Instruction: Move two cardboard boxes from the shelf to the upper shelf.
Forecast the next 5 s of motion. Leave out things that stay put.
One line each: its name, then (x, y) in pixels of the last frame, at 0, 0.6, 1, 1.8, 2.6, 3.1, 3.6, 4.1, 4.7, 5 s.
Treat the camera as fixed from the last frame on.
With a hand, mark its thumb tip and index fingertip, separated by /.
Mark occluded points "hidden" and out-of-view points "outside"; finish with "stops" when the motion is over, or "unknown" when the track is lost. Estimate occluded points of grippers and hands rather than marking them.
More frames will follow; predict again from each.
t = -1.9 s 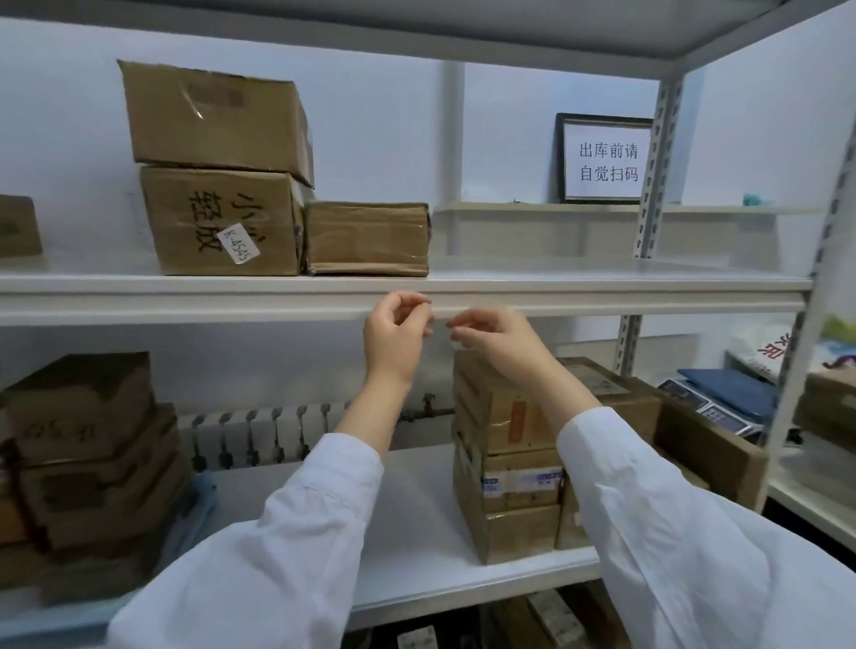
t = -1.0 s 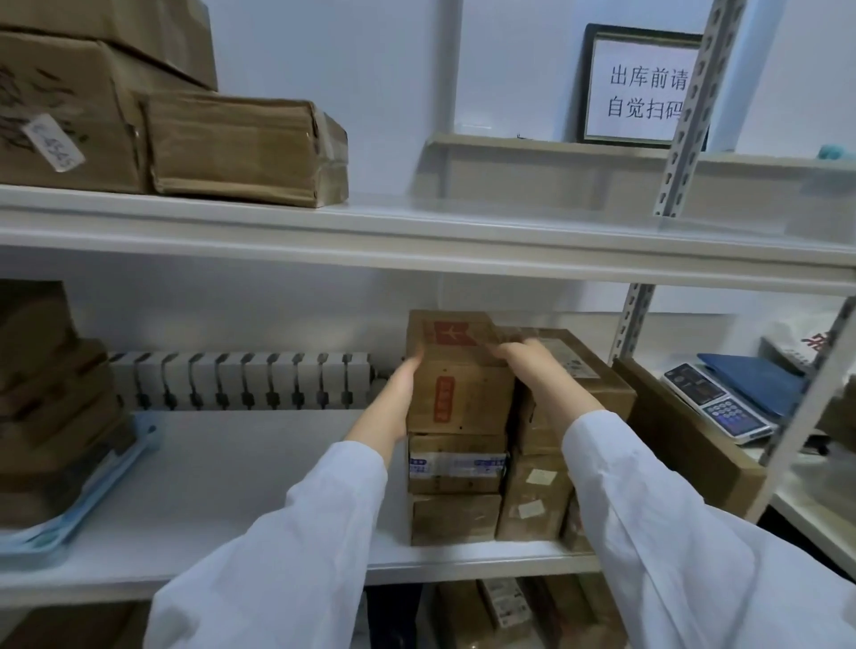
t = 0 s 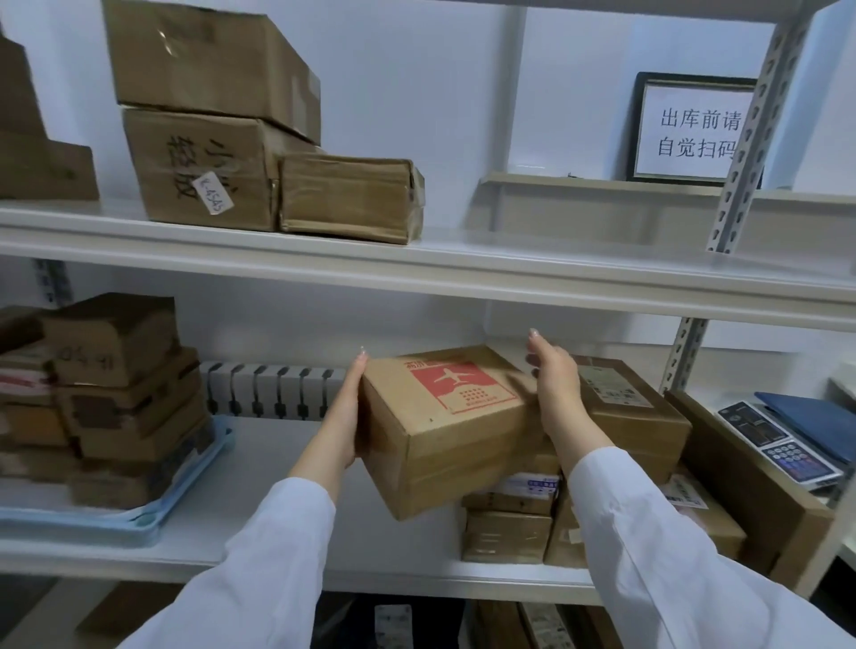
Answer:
cardboard box with red print: (448, 428) (389, 348) (353, 207) (349, 72) (357, 93) (358, 94) (356, 93) (331, 90) (339, 90) (334, 105)
left hand: (369, 350)/(392, 381) (276, 265)/(292, 322) (150, 183)/(240, 234) (270, 52)/(253, 42) (271, 130)/(264, 104) (308, 162)/(268, 150) (313, 162)/(286, 167) (297, 158)/(244, 138) (310, 162)/(246, 128) (331, 180)/(260, 149)
right hand: (532, 331)/(531, 344) (476, 284)/(440, 346) (472, 203)/(437, 192) (370, 76)/(386, 59) (393, 140)/(390, 103) (398, 142)/(392, 128) (399, 139)/(400, 137) (373, 153)/(385, 164) (353, 183)/(420, 155) (378, 204)/(406, 185)

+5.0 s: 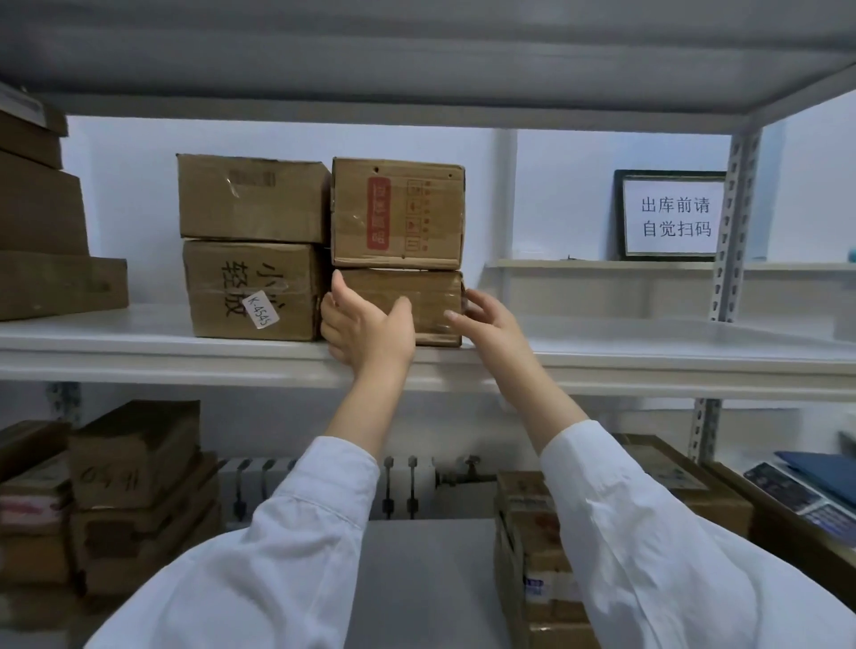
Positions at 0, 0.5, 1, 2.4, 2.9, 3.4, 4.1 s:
cardboard box with blue and white tape: (539, 546) (539, 546) (539, 546) (539, 533) (533, 515) (542, 517) (593, 431)
left hand: (398, 296)/(330, 271) (512, 358)/(530, 359) (541, 472)/(558, 474) (487, 542)/(491, 563) (465, 541)/(466, 543) (457, 464)/(454, 489) (522, 465)/(458, 316)
right hand: (441, 314)/(459, 292) (515, 376)/(506, 384) (545, 512)/(563, 502) (582, 532)/(581, 558) (572, 483)/(577, 498) (596, 440)/(598, 454) (584, 392)/(567, 429)

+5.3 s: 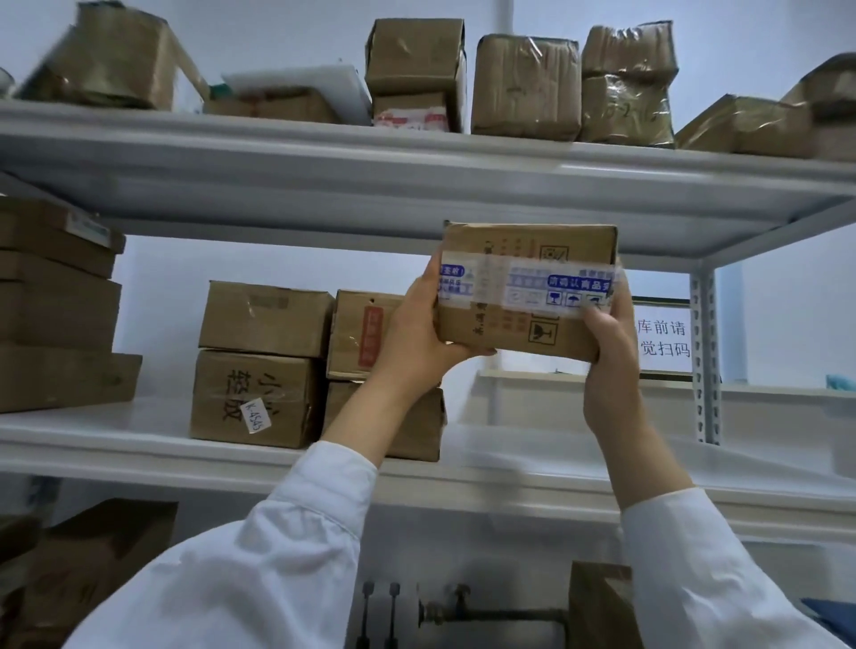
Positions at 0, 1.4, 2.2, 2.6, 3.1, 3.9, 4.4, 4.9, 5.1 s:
cardboard box with blue and white tape: (527, 289) (388, 253) (393, 274) stops
plain tan cardboard box: outside outside outside outside outside outside outside (477, 628) (481, 613)
left hand: (498, 345)/(463, 258) (353, 263)/(326, 235) (410, 356)/(406, 347) (459, 437)/(474, 444) (497, 580)/(516, 592) outside outside (442, 543)/(428, 545) (424, 518)/(424, 527)
right hand: (573, 303)/(580, 256) (411, 267)/(438, 236) (452, 362)/(442, 365) (493, 443)/(484, 452) (510, 640)/(515, 634) outside outside (539, 581)/(530, 613) (541, 557)/(531, 583)

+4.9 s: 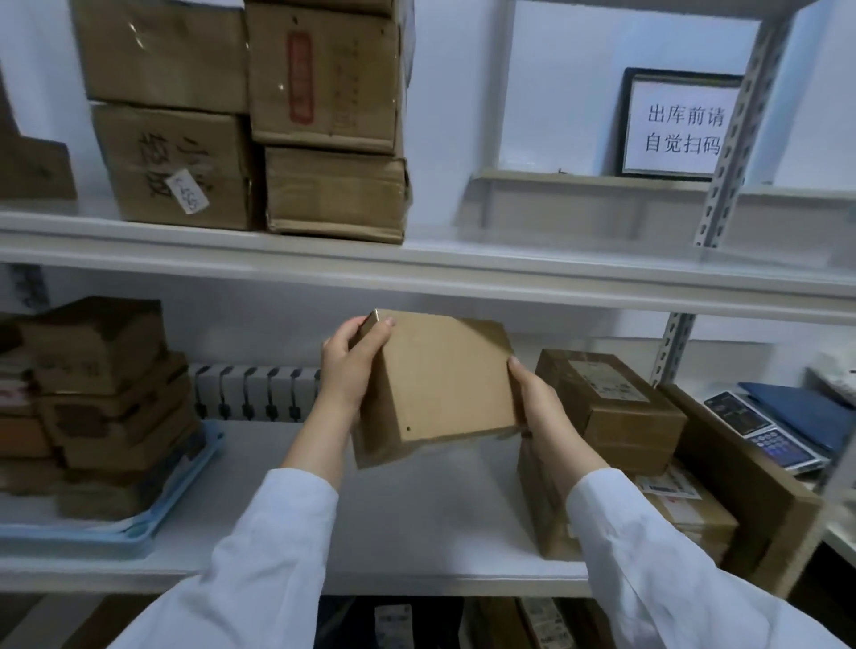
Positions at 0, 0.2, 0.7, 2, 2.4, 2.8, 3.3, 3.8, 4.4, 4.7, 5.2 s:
plain tan cardboard box: (435, 385) (438, 373) (434, 318) (483, 197) stops
brown cardboard box with shipping label: (613, 407) (613, 407) (613, 407) (613, 407) (613, 407) (613, 407) (613, 407) (618, 407) (605, 406) (587, 394) (570, 400)
left hand: (401, 315)/(392, 322) (384, 294)/(385, 305) (337, 237)/(357, 257) (428, 227)/(408, 215) (422, 224)/(405, 211) (435, 228)/(428, 228) (557, 292)/(574, 294) (586, 387)/(563, 400) (580, 382)/(588, 408) (540, 370)/(554, 395) (510, 346)/(525, 393)
right hand: (502, 354)/(493, 381) (506, 334)/(495, 357) (567, 228)/(540, 268) (510, 226)/(537, 188) (505, 238)/(528, 184) (536, 236)/(537, 217) (583, 318)/(575, 316) (641, 397)/(683, 403) (627, 393)/(652, 404) (635, 368)/(669, 386) (685, 358)/(709, 393)

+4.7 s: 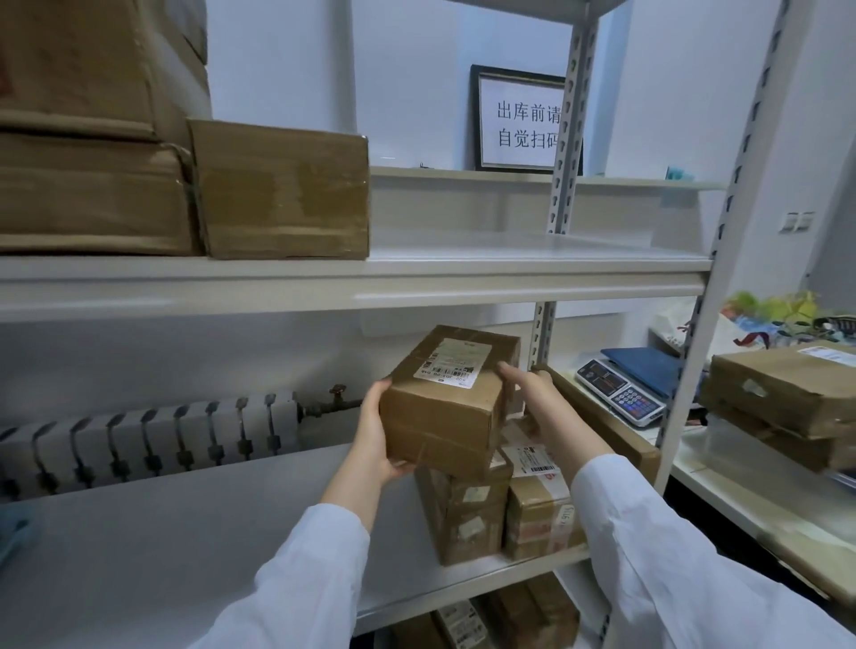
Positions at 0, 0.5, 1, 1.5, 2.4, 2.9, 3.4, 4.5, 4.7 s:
brown cardboard box with shipping label: (449, 399) (415, 416) (427, 359) (517, 176) outside (266, 15) (250, 20) (262, 74) (262, 74)
left hand: (399, 380)/(418, 405) (352, 363)/(382, 410) (365, 345)/(385, 358) (440, 196)/(439, 191) (234, 11)/(186, 3) (179, 47)/(159, 42) (164, 82)/(141, 66) (441, 323)/(457, 336) (439, 352)/(457, 360)
right hand: (496, 362)/(531, 373) (531, 349)/(561, 377) (594, 308)/(592, 348) (730, 68)/(666, 129) (355, 90)/(355, 42) (330, 89)/(333, 67) (309, 85)/(331, 71) (446, 340)/(440, 352) (460, 374)/(459, 377)

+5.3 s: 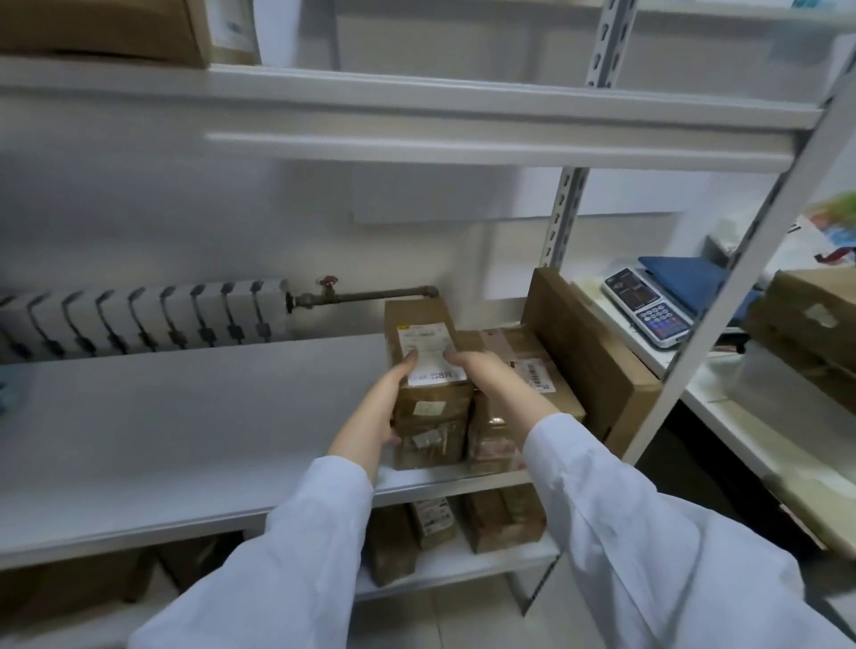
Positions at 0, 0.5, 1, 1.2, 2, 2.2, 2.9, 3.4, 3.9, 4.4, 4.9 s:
small cardboard box with white label: (427, 359) (375, 354) (370, 355) (370, 354) (328, 344) (315, 332) (240, 306) (270, 324) (154, 235) outside outside
small taped cardboard box with sticker: (429, 443) (429, 443) (423, 421) (415, 423) (401, 401) (404, 393) (422, 357) (467, 375) (498, 314) (630, 65) outside
left hand: (425, 354)/(431, 390) (365, 362)/(379, 372) (351, 362)/(373, 374) (351, 362)/(374, 376) (308, 354)/(341, 370) (290, 340)/(335, 360) (207, 309)/(262, 336) (117, 301)/(206, 343) outside/(87, 247) outside unknown
right hand: (435, 349)/(451, 360) (441, 376)/(437, 382) (422, 349)/(415, 379) (417, 340)/(414, 381) (380, 348)/(397, 352) (379, 336)/(420, 338) (440, 313)/(426, 334) (482, 287)/(481, 336) (702, 82)/(639, 233) outside unknown

